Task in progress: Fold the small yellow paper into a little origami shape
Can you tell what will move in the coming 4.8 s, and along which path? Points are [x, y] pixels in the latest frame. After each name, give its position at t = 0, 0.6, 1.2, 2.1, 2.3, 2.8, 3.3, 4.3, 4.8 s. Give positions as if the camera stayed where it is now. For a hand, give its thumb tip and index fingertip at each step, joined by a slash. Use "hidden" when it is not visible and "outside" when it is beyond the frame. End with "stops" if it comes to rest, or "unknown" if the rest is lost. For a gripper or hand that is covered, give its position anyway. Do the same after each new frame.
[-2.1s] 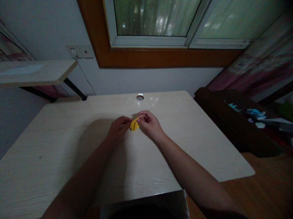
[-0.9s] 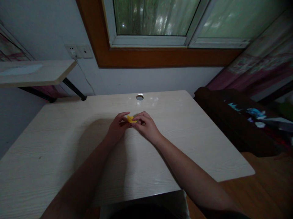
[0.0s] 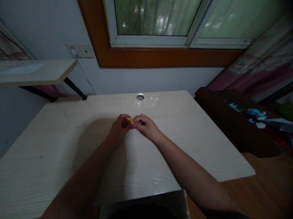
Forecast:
small yellow origami paper: [132, 121] [133, 119] [133, 119] [133, 116] [133, 116] [133, 114] [134, 117] [135, 121] [134, 121]
left hand: [133, 125]/[130, 118] [133, 124]/[131, 120] [132, 124]/[133, 119] [128, 121]/[128, 120] [128, 121]/[128, 120] [127, 121]/[127, 120] [131, 124]/[129, 123] [132, 124]/[130, 125] [132, 125]/[130, 125]
right hand: [132, 125]/[134, 125] [136, 121]/[137, 122] [136, 124]/[133, 125] [138, 122]/[135, 121] [140, 122]/[135, 121] [138, 121]/[136, 119] [138, 119]/[137, 112] [135, 124]/[134, 120] [136, 123]/[137, 124]

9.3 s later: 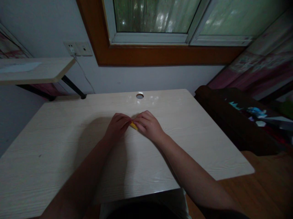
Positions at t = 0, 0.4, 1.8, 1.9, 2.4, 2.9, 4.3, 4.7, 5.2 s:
left hand: [130, 123]/[132, 120] [130, 122]/[130, 123] [131, 122]/[131, 121] [131, 121]/[131, 122] [129, 120]/[130, 117] [129, 120]/[128, 114] [130, 119]/[129, 118] stops

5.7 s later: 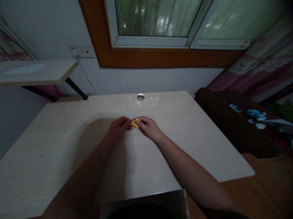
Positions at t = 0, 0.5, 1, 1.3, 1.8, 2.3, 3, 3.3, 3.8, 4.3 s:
left hand: [131, 121]/[131, 123] [133, 124]/[131, 125] [132, 123]/[131, 125] [131, 122]/[130, 125] [134, 126]/[135, 123] [134, 127]/[136, 126] [131, 124]/[132, 124] [132, 124]/[131, 125] [131, 123]/[129, 122] [129, 122]/[127, 118]
right hand: [136, 122]/[135, 124] [135, 123]/[135, 125] [136, 121]/[136, 123] [137, 121]/[136, 121] [137, 121]/[137, 118] [137, 121]/[138, 122] [136, 125]/[134, 123] stops

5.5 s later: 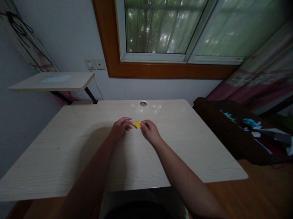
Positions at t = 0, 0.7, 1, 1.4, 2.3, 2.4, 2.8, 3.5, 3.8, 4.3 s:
small yellow origami paper: [137, 125] [136, 125] [134, 125] [134, 123] [134, 125] [135, 127] [135, 129] [135, 129] [135, 131] [134, 132]
left hand: [128, 121]/[131, 119] [134, 126]/[135, 126] [132, 125]/[135, 124] [129, 121]/[131, 117] [133, 125]/[130, 117] [134, 127]/[132, 118] [136, 129]/[134, 120] [134, 127]/[133, 128] stops
right hand: [142, 124]/[141, 125] [139, 126]/[138, 126] [139, 127]/[137, 126] [140, 125]/[138, 125] [140, 125]/[137, 123] [140, 125]/[137, 124] [138, 128]/[137, 128] [138, 128]/[137, 129] [137, 129]/[137, 130] [137, 131]/[136, 132]

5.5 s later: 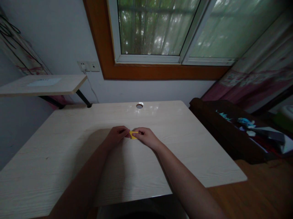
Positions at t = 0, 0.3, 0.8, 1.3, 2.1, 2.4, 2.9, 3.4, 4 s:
small yellow origami paper: [133, 134] [133, 134] [133, 132] stops
left hand: [130, 131]/[130, 135] [130, 131]/[130, 134] [129, 129]/[129, 133] [127, 127]/[128, 130] [125, 126]/[125, 129] [126, 125]/[126, 128] [128, 129]/[130, 126] [130, 133]/[132, 127] [130, 132]/[131, 128]
right hand: [133, 134]/[133, 136] [134, 133]/[134, 135] [134, 131]/[136, 135] [136, 130]/[136, 131] stops

